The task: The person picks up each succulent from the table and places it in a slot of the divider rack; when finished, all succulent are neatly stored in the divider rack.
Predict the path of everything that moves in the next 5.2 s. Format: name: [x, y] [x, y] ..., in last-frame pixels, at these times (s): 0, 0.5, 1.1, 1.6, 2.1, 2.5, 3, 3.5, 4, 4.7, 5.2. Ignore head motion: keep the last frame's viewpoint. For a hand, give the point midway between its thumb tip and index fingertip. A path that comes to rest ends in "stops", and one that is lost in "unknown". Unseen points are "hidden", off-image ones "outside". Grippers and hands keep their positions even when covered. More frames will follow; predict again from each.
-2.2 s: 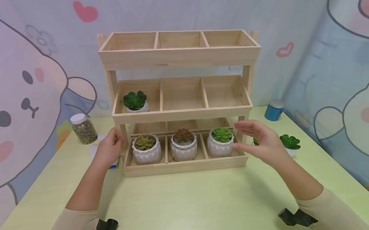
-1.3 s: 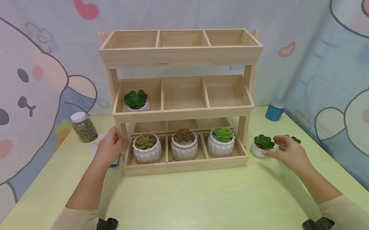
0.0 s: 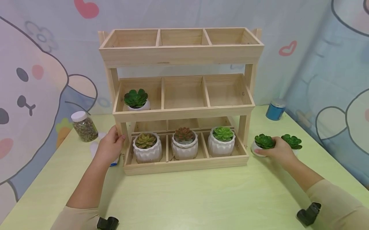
green succulent in small white pot: [263, 146] [265, 146] [258, 146] [229, 148] [210, 145] [199, 133] [193, 111] [186, 92] [185, 93] [182, 96] [183, 96]
right hand: [255, 144] [257, 143] [250, 144] [224, 146] [206, 144] [196, 134] [190, 114] [183, 95] [182, 95] [181, 98] [181, 99]

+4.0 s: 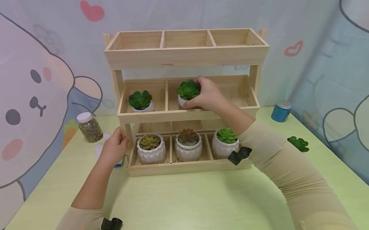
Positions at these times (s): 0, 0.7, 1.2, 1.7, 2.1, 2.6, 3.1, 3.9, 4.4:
right hand: [186, 97] [184, 99] [185, 100] [185, 100] [194, 99] [229, 107] [269, 121] [298, 134] [294, 142]

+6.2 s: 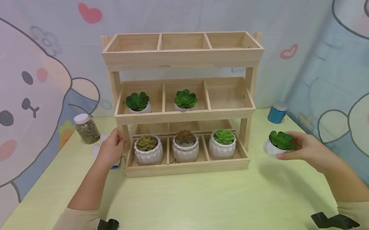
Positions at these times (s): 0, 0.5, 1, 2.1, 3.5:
green succulent in small white pot: [279, 144] [256, 138] [245, 111] [226, 95] [227, 99]
right hand: [270, 146] [250, 139] [238, 115] [221, 98] [222, 100]

